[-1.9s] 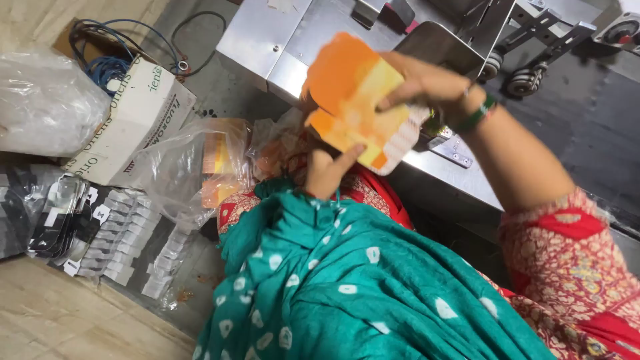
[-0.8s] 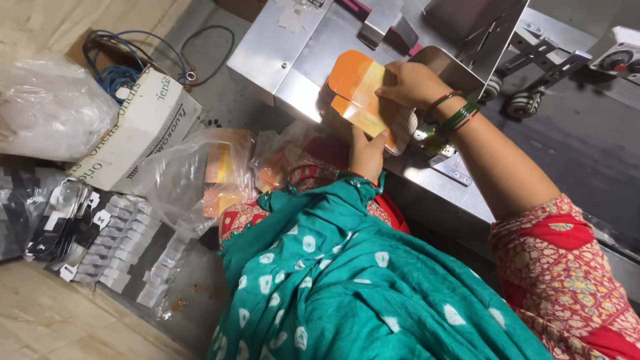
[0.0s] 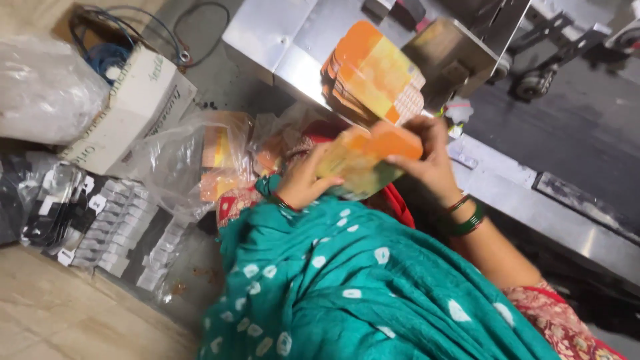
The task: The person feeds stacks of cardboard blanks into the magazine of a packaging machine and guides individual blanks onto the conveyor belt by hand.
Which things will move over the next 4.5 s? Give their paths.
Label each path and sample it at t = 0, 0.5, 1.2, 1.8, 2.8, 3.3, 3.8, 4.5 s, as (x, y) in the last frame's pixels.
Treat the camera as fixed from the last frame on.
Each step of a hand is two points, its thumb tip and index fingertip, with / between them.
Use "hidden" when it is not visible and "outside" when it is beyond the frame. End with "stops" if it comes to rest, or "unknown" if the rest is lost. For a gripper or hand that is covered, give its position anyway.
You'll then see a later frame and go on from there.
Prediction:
small stack of orange carton blanks: (366, 160) (372, 180) (366, 175) (372, 172) (338, 159) (362, 136) outside (482, 3)
left hand: (342, 180)/(333, 144) (356, 176)/(351, 149) (353, 170)/(333, 139) (360, 169)/(342, 146) (333, 174)/(325, 131) (358, 153)/(351, 131) outside (458, 16)/(461, 3)
right hand: (388, 158)/(409, 115) (374, 182)/(386, 153) (377, 176)/(395, 153) (371, 174)/(387, 151) (354, 155)/(343, 136) (405, 126)/(390, 118) (503, 164)/(517, 152) (485, 177)/(507, 169)

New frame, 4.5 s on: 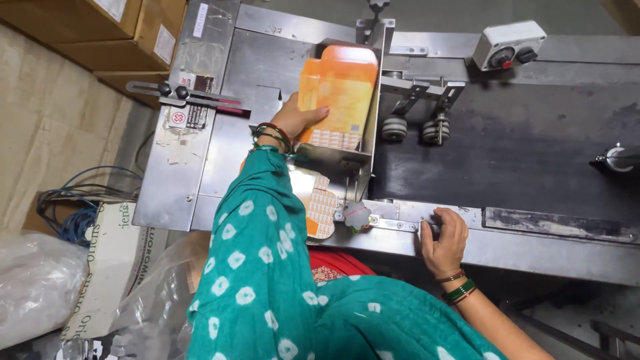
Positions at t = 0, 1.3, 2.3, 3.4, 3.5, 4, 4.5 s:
small stack of orange carton blanks: (338, 98) (337, 114) (337, 114) (337, 114) (338, 113) (343, 108) (347, 103)
left hand: (327, 111)/(328, 97) (143, 136)/(108, 111) (141, 301)/(104, 283) outside outside (112, 291)/(78, 235) (304, 117)/(293, 102)
right hand: (424, 225)/(437, 211) (355, 260)/(363, 260) outside outside outside (370, 347)/(353, 340) (422, 209)/(432, 200)

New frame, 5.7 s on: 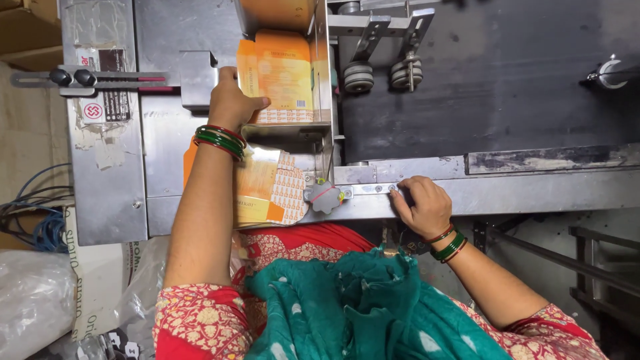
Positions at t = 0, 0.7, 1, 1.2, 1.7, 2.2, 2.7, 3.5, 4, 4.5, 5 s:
single orange carton blank: hidden hidden hidden hidden (363, 97) (363, 97) (411, 86) (386, 150) (334, 164) (181, 79) (270, 67)
left hand: (268, 104)/(240, 76) (271, 105)/(239, 78) (271, 105)/(239, 79) (270, 103)/(239, 79) (273, 104)/(242, 77) (262, 104)/(217, 67) (169, 295)/(121, 262) (327, 225)/(316, 191) (321, 206)/(320, 187) (199, 132)/(193, 121) (237, 98)/(220, 90)
right hand: (393, 191)/(403, 186) (394, 191)/(404, 186) (394, 192)/(404, 187) (394, 192)/(403, 187) (395, 192)/(404, 187) (408, 172)/(419, 167) (408, 95)/(455, 74) (436, 151)/(440, 123) (399, 157)/(391, 151) (409, 163)/(422, 139) (406, 165)/(418, 148)

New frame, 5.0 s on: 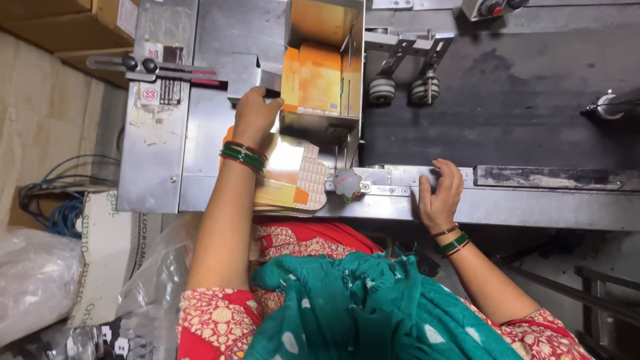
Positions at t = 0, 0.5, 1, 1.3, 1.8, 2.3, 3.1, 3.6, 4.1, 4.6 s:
small stack of orange carton blanks: (312, 80) (318, 81) (320, 82) (317, 80) (318, 80) (324, 80) (327, 78) (318, 83) (328, 84) (333, 86)
left hand: (279, 100)/(264, 92) (296, 97)/(295, 103) (300, 102)/(291, 106) (299, 106)/(288, 110) (299, 106)/(292, 106) (305, 100)/(296, 103) (232, 161)/(213, 140) (306, 103)/(279, 76) (315, 106)/(296, 82) (313, 110)/(292, 82)
right hand: (424, 178)/(436, 163) (422, 180)/(434, 167) (419, 181)/(431, 168) (419, 180)/(431, 168) (420, 179)/(431, 168) (420, 178)/(431, 167) (404, 183)/(418, 166) (383, 199)/(398, 181) (391, 201)/(407, 185) (397, 201)/(414, 186)

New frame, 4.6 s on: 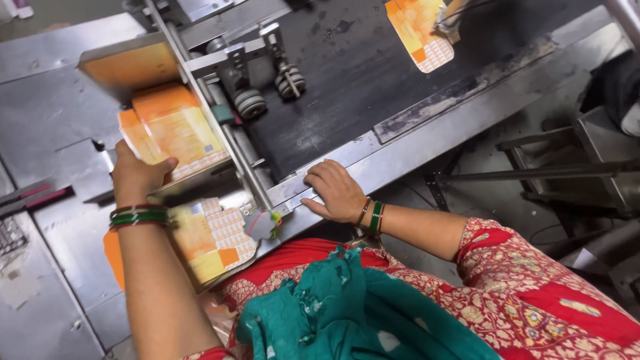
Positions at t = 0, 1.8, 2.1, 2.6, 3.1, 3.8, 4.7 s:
small stack of orange carton blanks: (173, 132) (172, 130) (169, 132) (169, 133) (158, 130) stops
single orange carton blank: hidden hidden hidden (225, 132) (225, 132) (272, 86) (123, 304)
left hand: (175, 163)/(133, 150) (176, 163)/(140, 144) (173, 162)/(139, 147) (172, 160)/(118, 143) (124, 243)/(76, 231) outside (218, 250)/(209, 237)
right hand: (303, 201)/(307, 178) (299, 203)/(302, 181) (300, 203)/(302, 181) (300, 202)/(302, 180) (305, 160)/(305, 145) (283, 91)/(314, 48) (269, 206)/(271, 157)

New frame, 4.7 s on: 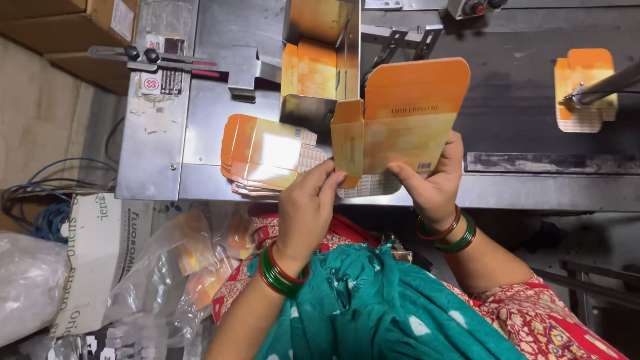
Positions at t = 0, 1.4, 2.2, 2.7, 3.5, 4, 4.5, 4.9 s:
small stack of orange carton blanks: (309, 70) (304, 71) (307, 69) (331, 63) stops
single orange carton blank: (402, 125) (307, 67) hidden hidden hidden hidden hidden hidden
single orange carton blank: hidden hidden (395, 73) (395, 73) (455, 73) (502, 55) (474, 149) (256, 81)
left hand: (338, 174)/(336, 161) (288, 105)/(273, 100) (290, 103)/(279, 96) (260, 93)/(239, 74) (187, 226)/(170, 212) (212, 215)/(195, 195) (345, 157)/(338, 143) (233, 109)/(220, 103)
right hand: (397, 165)/(422, 129) (390, 177)/(400, 165) (392, 175)/(402, 165) (399, 167)/(409, 157) (438, 86)/(478, 72) (519, 53)/(526, 54) (435, 188)/(438, 173) (431, 170)/(440, 161)

